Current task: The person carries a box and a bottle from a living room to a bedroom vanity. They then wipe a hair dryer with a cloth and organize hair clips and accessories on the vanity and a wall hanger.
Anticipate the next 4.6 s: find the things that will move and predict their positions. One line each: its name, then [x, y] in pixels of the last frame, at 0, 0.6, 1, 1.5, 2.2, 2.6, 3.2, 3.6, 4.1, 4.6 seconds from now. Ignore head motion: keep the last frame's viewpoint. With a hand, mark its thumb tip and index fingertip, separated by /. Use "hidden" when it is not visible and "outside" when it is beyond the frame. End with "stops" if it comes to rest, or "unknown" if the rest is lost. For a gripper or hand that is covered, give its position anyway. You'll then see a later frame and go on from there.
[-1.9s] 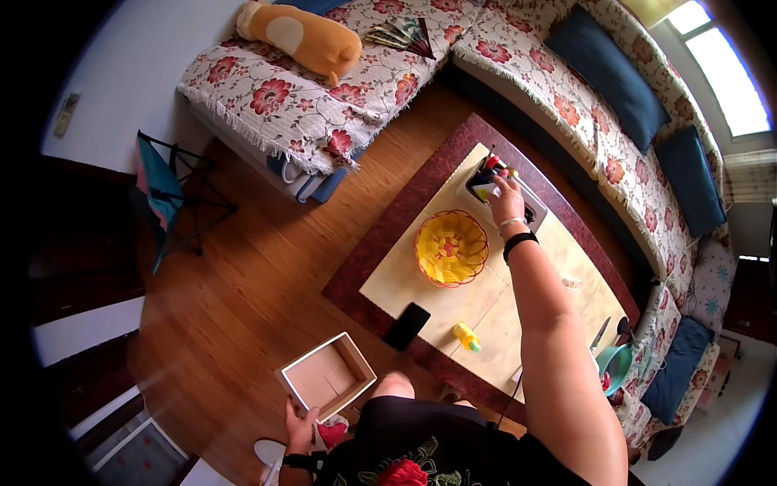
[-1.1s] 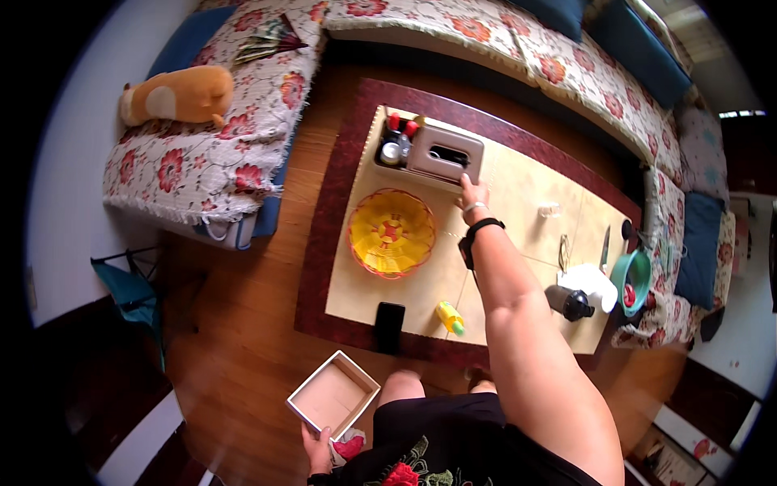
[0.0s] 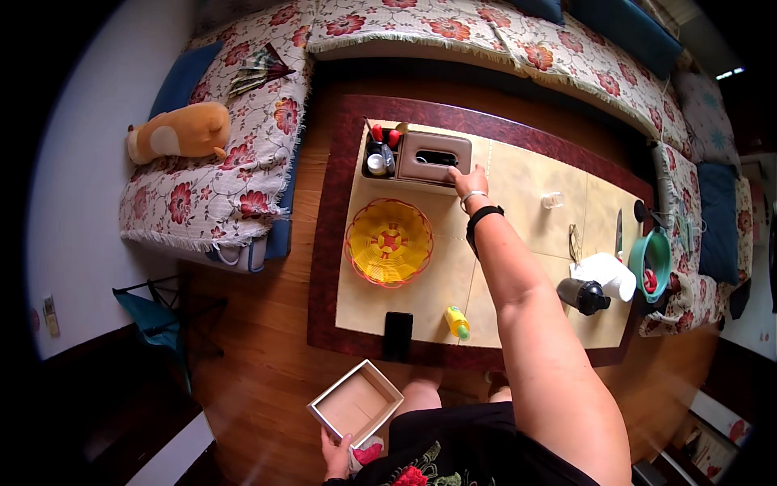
open cardboard box: [356, 405] [355, 407] [359, 402] [363, 411] [401, 412] [489, 375] [531, 337] [523, 343] [520, 336] [506, 303]
brown tissue box organizer: [419, 158] [422, 164] [482, 199] [490, 208] [513, 218] stops
black shaker bottle: [584, 295] [584, 295] [584, 295] [584, 295] [604, 304] [613, 311] [641, 366] [635, 387] [635, 415] [635, 431]
red, navy and beige cloth: [367, 453] [370, 455] [373, 450] [370, 459] [382, 459] [451, 428] [495, 383] [491, 386] [489, 382] [497, 354]
left hand: [350, 437]/[326, 422] [352, 438]/[328, 425] [356, 434]/[331, 421] [353, 445]/[329, 429] [368, 443]/[348, 420] [442, 401]/[434, 385] [487, 354]/[486, 350] [481, 354]/[485, 358] [486, 357]/[487, 361] [489, 327]/[484, 329]
right hand: [447, 168]/[478, 167] [449, 171]/[463, 174] [506, 204]/[515, 206] [506, 214]/[543, 213] [586, 304]/[595, 281] [587, 301]/[594, 285] [622, 359]/[626, 348] [622, 386]/[623, 380] [625, 416]/[623, 409] [627, 439]/[626, 431]

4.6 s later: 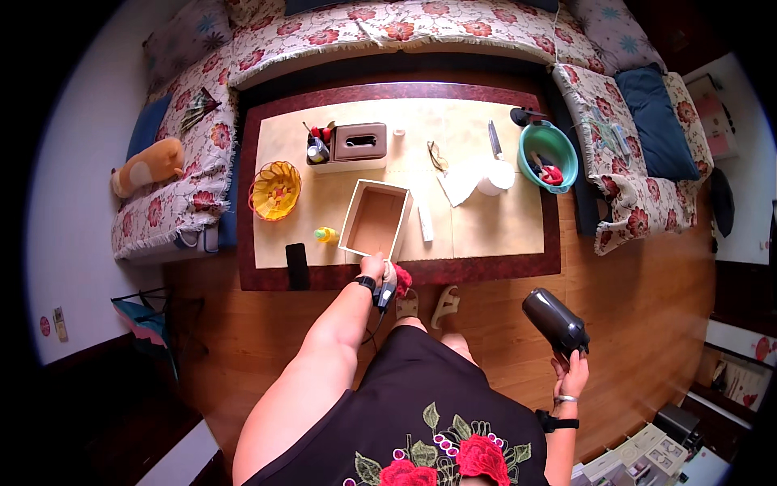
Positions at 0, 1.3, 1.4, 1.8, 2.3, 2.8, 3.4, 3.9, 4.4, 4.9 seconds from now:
open cardboard box: [375, 220] [508, 250] [508, 250] [508, 250] hidden hidden hidden hidden hidden hidden
black shaker bottle: [556, 322] [653, 367] [663, 373] [689, 377] [705, 383] [712, 375] [721, 376] [723, 380] [725, 377] [731, 379]
red, navy and beige cloth: [401, 281] [584, 367] [601, 370] [648, 362] [685, 358] [706, 352] [715, 365] [718, 368] stops
left hand: [381, 253]/[383, 259] [602, 364]/[614, 326] [616, 369]/[627, 334] [666, 354]/[655, 350] [691, 366]/[682, 368] [711, 346]/[707, 352] [716, 366]/[712, 369] [718, 369]/[717, 370] stops
right hand: [577, 350]/[575, 342] [633, 375]/[635, 360] [642, 382]/[643, 367] [667, 387]/[669, 379] [690, 386]/[685, 390] [700, 365]/[697, 374] [711, 372]/[707, 376] [716, 376]/[712, 379] [718, 376]/[715, 377] [725, 375]/[724, 376]

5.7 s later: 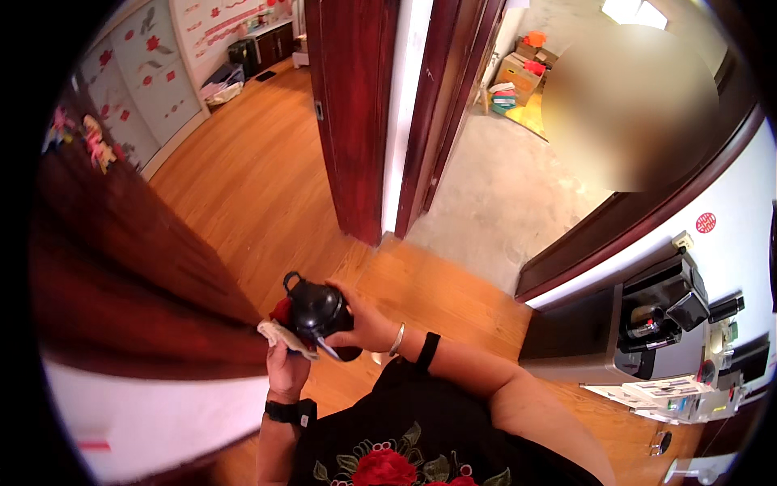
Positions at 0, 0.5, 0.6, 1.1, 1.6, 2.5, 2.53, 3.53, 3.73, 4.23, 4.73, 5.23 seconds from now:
black shaker bottle: [321, 316] [223, 196] [213, 183] [220, 100] [256, 62] [331, 38] [335, 37] [413, 44] [420, 41] [433, 44] stops
red, navy and beige cloth: [285, 332] [208, 235] [211, 215] [228, 143] [239, 101] [324, 52] [327, 50] [403, 42] stops
left hand: [277, 337]/[285, 308] [201, 231]/[226, 220] [202, 210]/[223, 202] [213, 130]/[231, 127] [238, 97]/[249, 101] [324, 54]/[327, 54] [327, 53]/[330, 52] [401, 42]/[404, 43] stops
right hand: [327, 345]/[327, 281] [236, 224]/[229, 187] [226, 209]/[217, 177] [219, 116]/[232, 98] [253, 74]/[263, 64] [331, 43]/[344, 45] [335, 42]/[347, 45] [409, 52]/[418, 55] [416, 48]/[425, 52] [429, 52]/[440, 52] [432, 54]/[443, 55] [425, 51]/[436, 54]

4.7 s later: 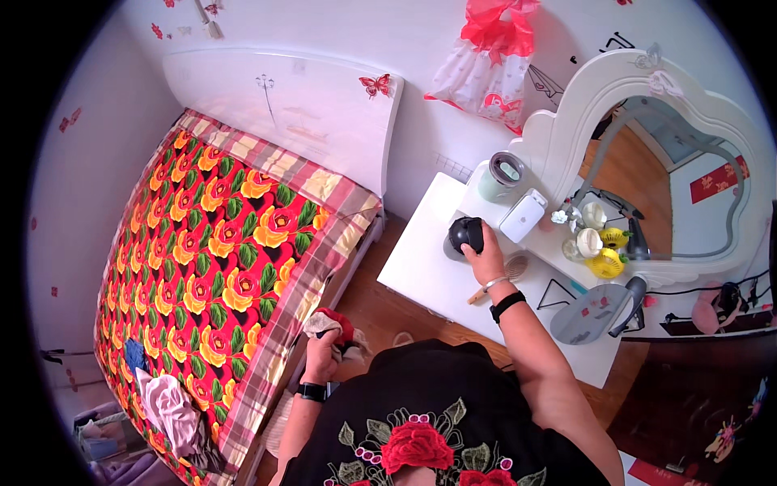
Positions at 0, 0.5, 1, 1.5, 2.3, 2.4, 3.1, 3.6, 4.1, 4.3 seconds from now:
red, navy and beige cloth: [333, 329] [342, 326] [431, 334] [552, 441] [581, 368] [576, 367] [580, 352] [583, 354] [587, 341] [576, 365]
left hand: [338, 333]/[335, 323] [348, 328]/[347, 319] [435, 347]/[440, 337] [552, 446]/[553, 439] [570, 376]/[581, 359] [567, 375]/[578, 358] [568, 364]/[577, 345] [574, 368]/[582, 347] [578, 351]/[586, 331] [568, 376]/[576, 357]
right hand: [462, 248]/[482, 221] [468, 268]/[492, 241] [483, 358]/[497, 329] [561, 431]/[554, 427] [577, 374]/[589, 360] [570, 374]/[580, 358] [574, 364]/[583, 347] [580, 368]/[587, 351] [584, 350]/[592, 335] [574, 376]/[581, 361]

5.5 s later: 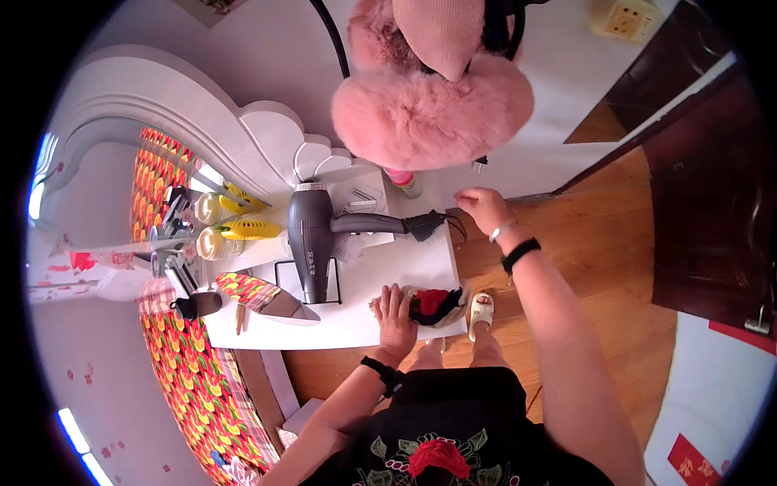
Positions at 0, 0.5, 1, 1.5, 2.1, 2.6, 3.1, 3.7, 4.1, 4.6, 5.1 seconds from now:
red, navy and beige cloth: [425, 305] [418, 299] [420, 245] [419, 236] [418, 311] [420, 310] [407, 315] [343, 390] [308, 377] [277, 391] [294, 375]
pink and green spray bottle: [404, 181] [404, 181] [404, 181] [404, 181] [404, 181] [403, 171] [443, 222] [355, 441] [318, 463] [293, 462] [290, 470]
black hair dryer plug: [424, 226] [426, 228] [457, 207] [452, 211] [416, 217] stops
left hand: [412, 323]/[411, 297] [445, 313]/[441, 288] [438, 240]/[431, 220] [443, 232]/[441, 214] [431, 322]/[428, 302] [432, 322]/[430, 305] [411, 325]/[407, 308] [339, 400]/[322, 365] [310, 385]/[299, 364] [265, 394]/[271, 367] [321, 398]/[307, 360]
right hand: [458, 205]/[456, 198] [433, 230]/[424, 221] [457, 213]/[456, 209] [452, 204]/[453, 187] [432, 220]/[425, 198] [410, 190]/[415, 162] [457, 212]/[456, 179] [418, 368]/[394, 349] [397, 401]/[369, 381] [372, 400]/[352, 373] [354, 408]/[347, 364]

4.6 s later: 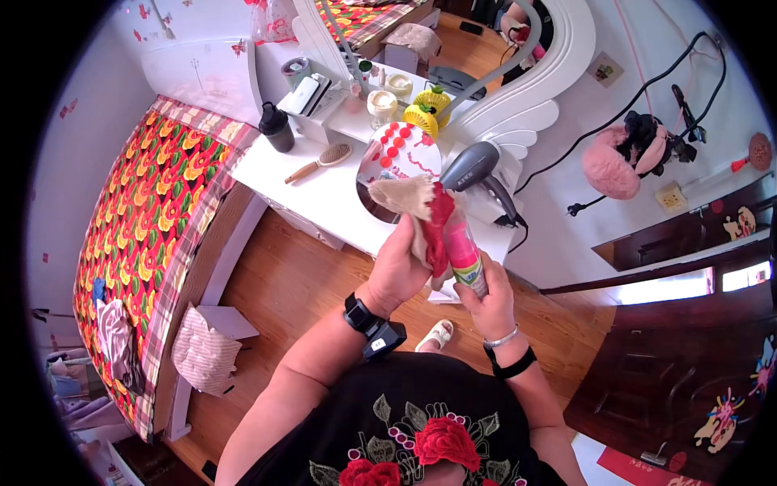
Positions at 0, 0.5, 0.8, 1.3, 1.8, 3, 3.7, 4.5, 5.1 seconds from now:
red, navy and beige cloth: [421, 219] [436, 222] [446, 238] [476, 243] [486, 244] [492, 222] [454, 198] [391, 211] [397, 264]
pink and green spray bottle: [465, 258] [468, 258] [486, 257] [493, 254] [504, 255] [487, 282] [478, 238] [428, 225] [422, 197]
left hand: [414, 212]/[437, 199] [454, 249]/[456, 220] [440, 251]/[457, 220] [482, 266]/[485, 223] [489, 267]/[495, 226] [482, 239]/[503, 197] [470, 211]/[466, 175] [417, 224]/[393, 175] [394, 286]/[402, 248]
right hand: [458, 286]/[476, 251] [456, 278]/[470, 246] [487, 272]/[494, 238] [487, 268]/[508, 232] [503, 270]/[518, 234] [523, 288]/[478, 272] [469, 278]/[491, 243] [451, 238]/[425, 213] [434, 230]/[404, 215]

